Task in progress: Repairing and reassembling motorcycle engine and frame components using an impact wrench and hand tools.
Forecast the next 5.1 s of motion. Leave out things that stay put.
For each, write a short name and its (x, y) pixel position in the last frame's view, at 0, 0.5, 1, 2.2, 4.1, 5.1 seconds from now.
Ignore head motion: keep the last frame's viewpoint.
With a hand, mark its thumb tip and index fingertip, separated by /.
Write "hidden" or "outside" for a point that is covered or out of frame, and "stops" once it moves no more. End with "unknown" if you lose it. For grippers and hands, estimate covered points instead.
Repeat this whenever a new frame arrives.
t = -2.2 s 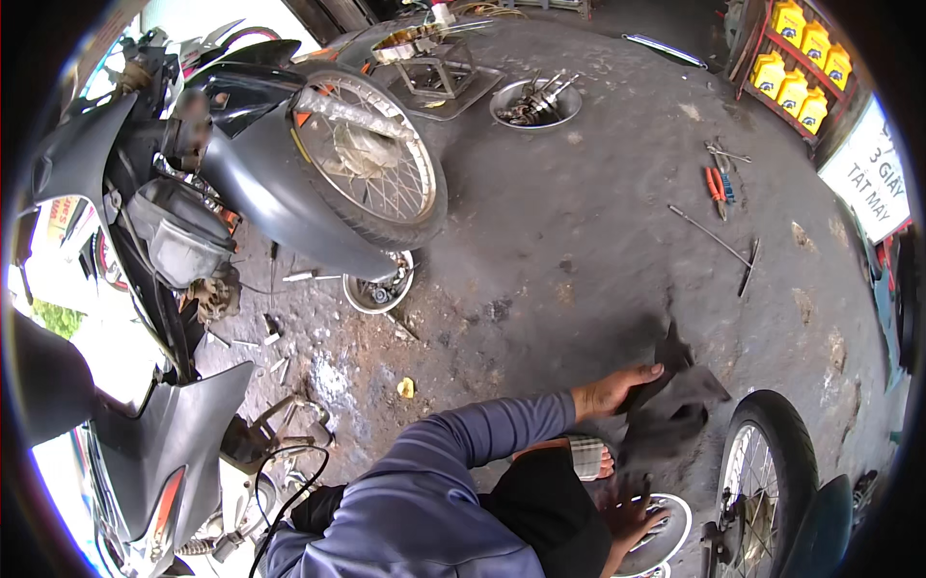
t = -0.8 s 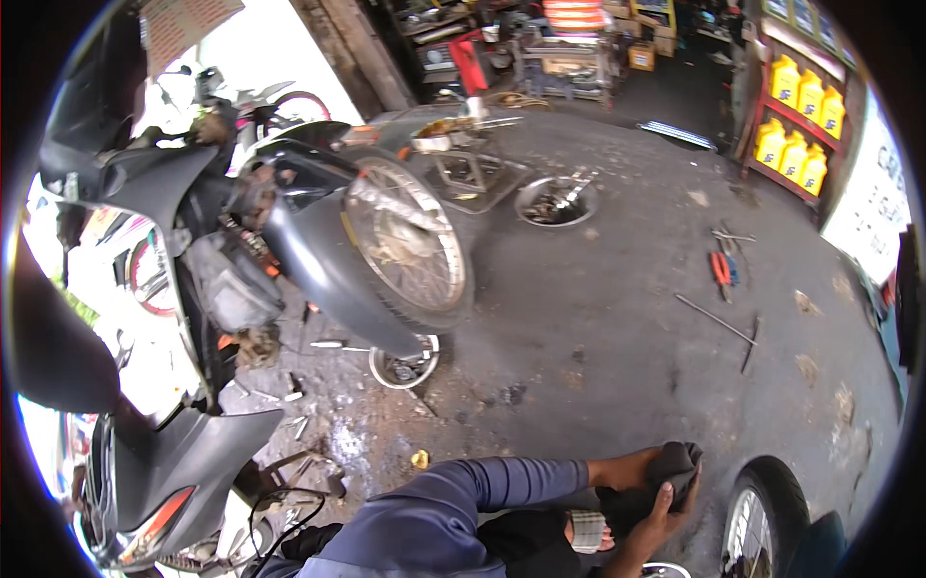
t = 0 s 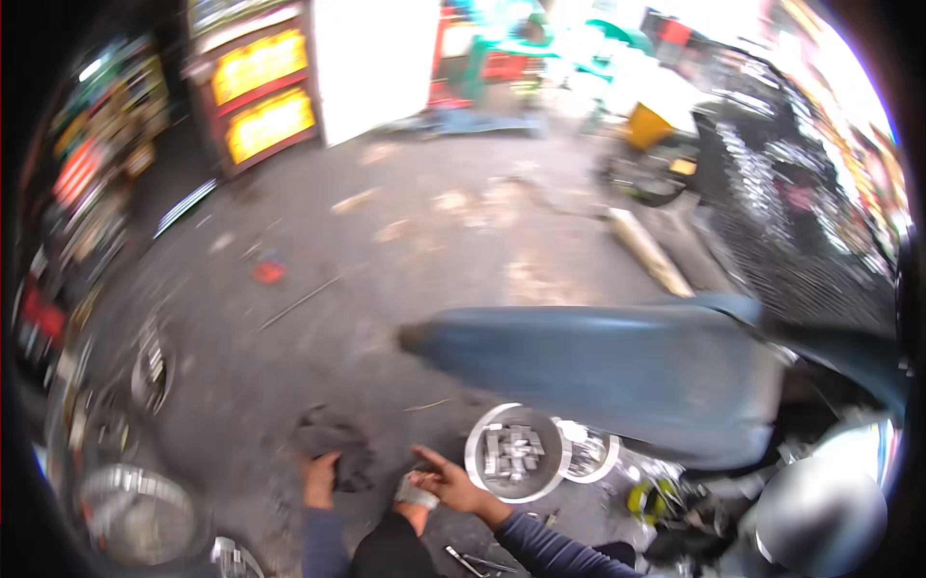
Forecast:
dark gray cloth rag: (336, 445) (510, 428) (587, 502) outside hidden outside
left hand: (338, 446)/(320, 428) (526, 459)/(530, 431) (606, 467)/(615, 464) outside unknown
right hand: (420, 478)/(419, 448) (570, 527)/(598, 493) (618, 520)/(641, 504) outside outside outside

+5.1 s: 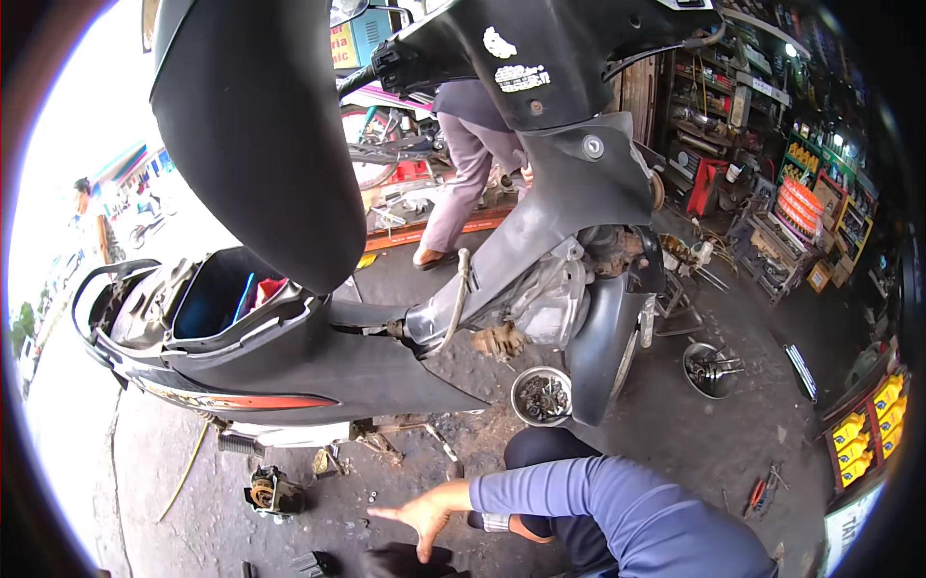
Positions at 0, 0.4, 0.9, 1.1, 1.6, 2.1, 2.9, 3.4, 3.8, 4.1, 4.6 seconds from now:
dark gray cloth rag: (405, 564) (342, 522) outside outside outside hidden outside outside stops
round switch with black cable: hidden hidden hidden hidden (95, 181) (74, 284) outside outside outside outside outside
left hand: (330, 504)/(314, 494) (354, 491)/(338, 480) (362, 557)/(349, 547) outside/(344, 572) outside unknown
right hand: (425, 551)/(362, 522) (374, 563)/(367, 558) outside/(330, 547) (329, 575)/(323, 570) outside/(211, 566) (82, 247)/(84, 259) outside outside outside outside outside

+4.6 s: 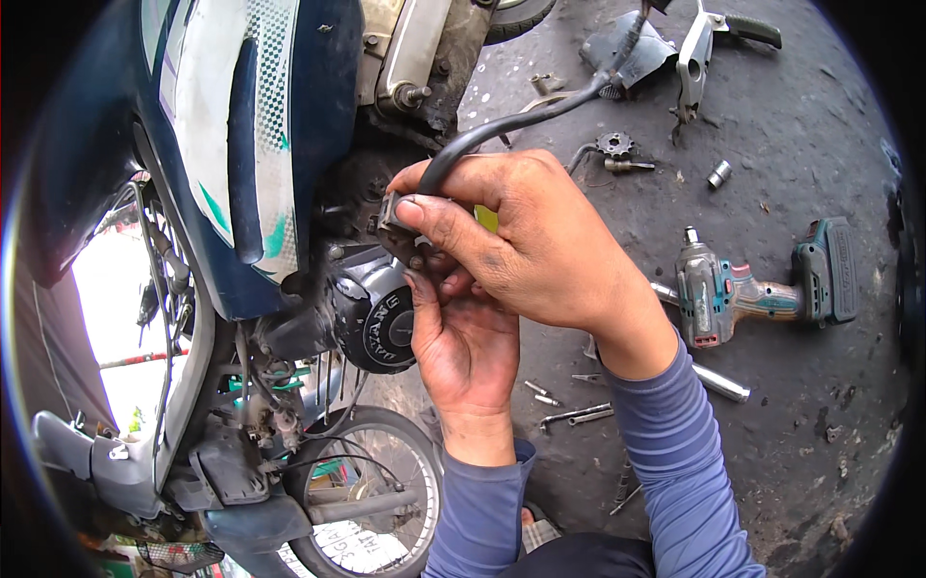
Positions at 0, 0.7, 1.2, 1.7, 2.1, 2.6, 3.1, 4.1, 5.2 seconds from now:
round switch with black cable: (399, 224) (399, 216) (417, 215) (441, 255) (479, 323) (582, 366) (566, 335) (558, 320) (544, 343)
left hand: (410, 276)/(428, 233) (407, 277)/(426, 231) (417, 269)/(441, 242) (421, 307)/(451, 281) (458, 359)/(475, 320) (568, 397)/(538, 378) (547, 377)/(537, 346) (544, 363)/(539, 340) (529, 375)/(530, 358)
right hand: (415, 212)/(416, 197) (411, 190)/(451, 206) (446, 184)/(451, 193) (464, 245)/(462, 220) (486, 337)/(478, 291) (614, 382)/(587, 287) (586, 356)/(596, 291) (411, 209)/(404, 170) (336, 207)/(337, 186)

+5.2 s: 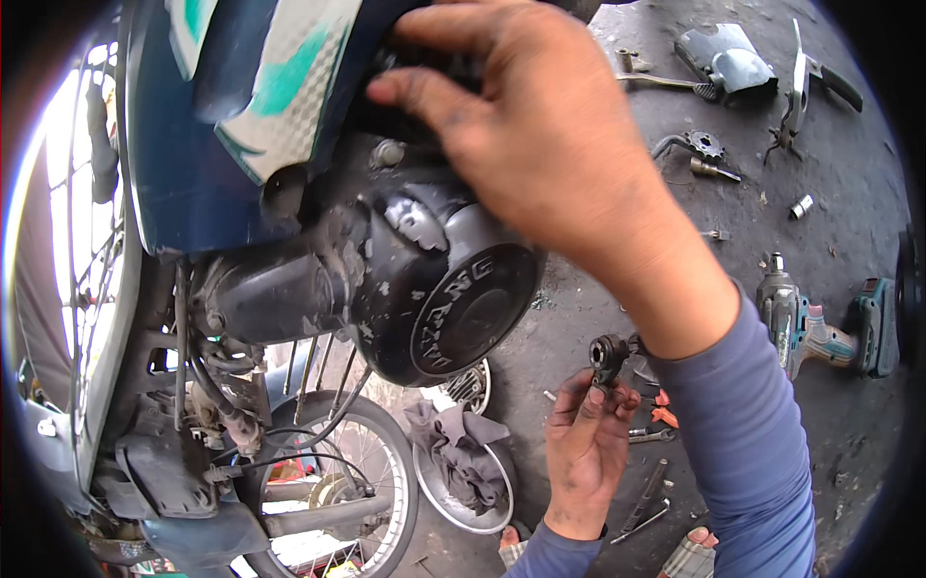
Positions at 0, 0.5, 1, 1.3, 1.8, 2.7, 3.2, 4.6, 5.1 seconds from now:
round switch with black cable: (609, 354) (619, 381) (617, 369) (619, 360) (634, 355) (575, 345) (551, 295) (530, 194) (527, 157)
left hand: (594, 393)/(592, 371) (606, 416)/(605, 396) (604, 401)/(607, 380) (608, 383)/(605, 373) (633, 369)/(624, 365) (567, 373)/(563, 360) (530, 328)/(535, 319) (502, 249)/(503, 206) (506, 224)/(505, 174)
right hand: (410, 76)/(420, 46) (396, 56)/(380, 69) (399, 96)/(398, 67) (394, 68)/(429, 62) (395, 88)/(450, 75) (417, 71)/(492, 51) (412, 69)/(491, 57) (409, 63)/(497, 27) (413, 62)/(488, 18)

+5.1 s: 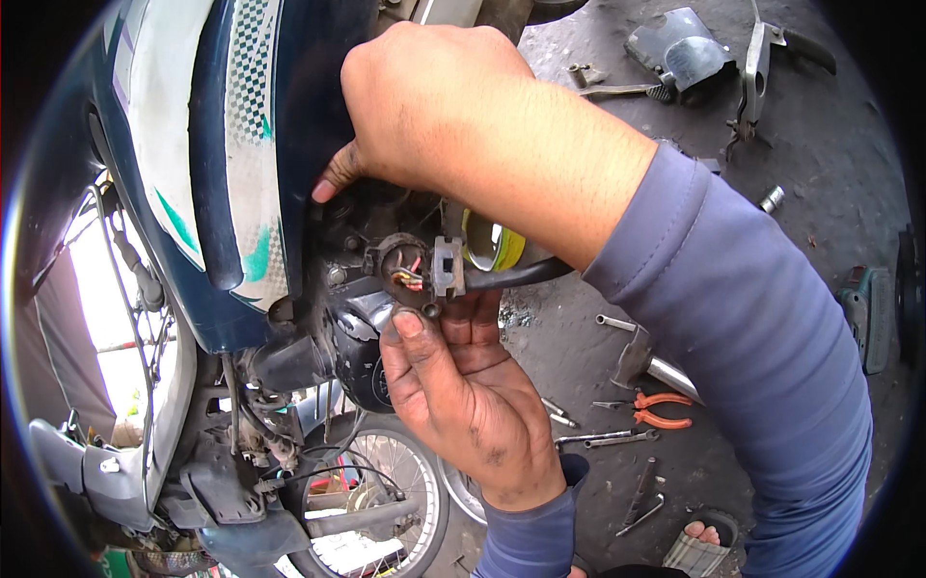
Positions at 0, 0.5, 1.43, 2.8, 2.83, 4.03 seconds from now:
round switch with black cable: (417, 269) (417, 271) (478, 338) (613, 360) (619, 363) hidden
left hand: (400, 326)/(408, 280) (396, 323)/(402, 286) (468, 370)/(485, 351) (594, 376)/(601, 372) (604, 377)/(612, 371) (804, 389)/(821, 352)
right hand: (338, 197)/(396, 120) (340, 194)/(388, 117) (375, 192)/(434, 126) (652, 422)/(654, 412) (661, 422)/(663, 414) (794, 479)/(814, 457)

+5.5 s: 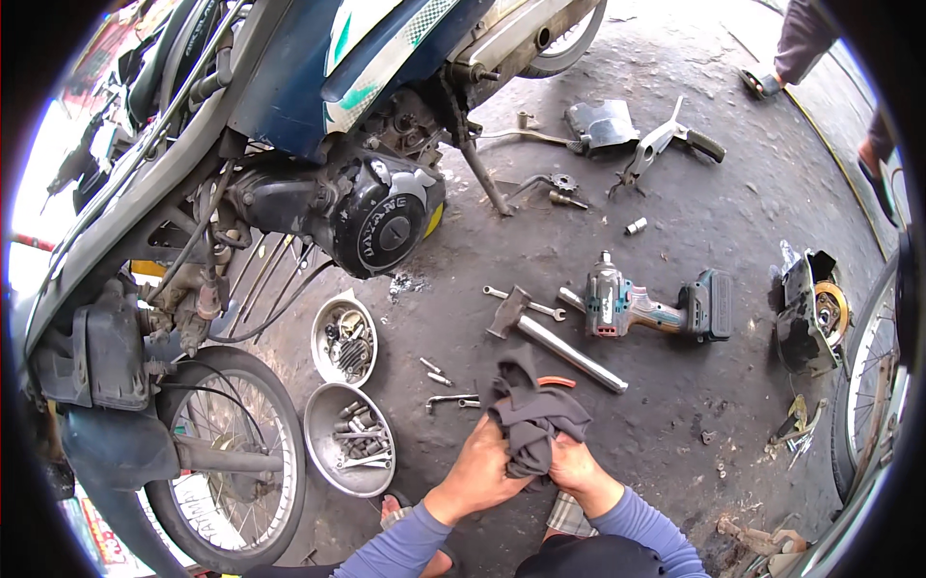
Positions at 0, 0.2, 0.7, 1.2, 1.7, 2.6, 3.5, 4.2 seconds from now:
dark gray cloth rag: (534, 416) (492, 426) (323, 446) stops
teal cordless impact wrench: (653, 308) (653, 308) (646, 303) (691, 422) (656, 449) (588, 453) (600, 466) (527, 497)
metal socket bit holder: (564, 199) (564, 199) (564, 199) (564, 199) (548, 196) (539, 360) (562, 396) (439, 453)
left hand: (531, 467)/(531, 428) (496, 467)/(483, 418) (329, 462)/(311, 430) (419, 374)/(423, 364) (549, 208)/(532, 197) (521, 341)/(561, 351) (477, 369)/(509, 363) (407, 436)/(407, 418)
right hand: (522, 433)/(514, 402) (497, 461)/(486, 416) (640, 327)/(640, 282) (687, 423)/(686, 399) (628, 460)/(641, 435) (561, 455)/(569, 428) (571, 478)/(571, 455) (516, 512)/(502, 482)

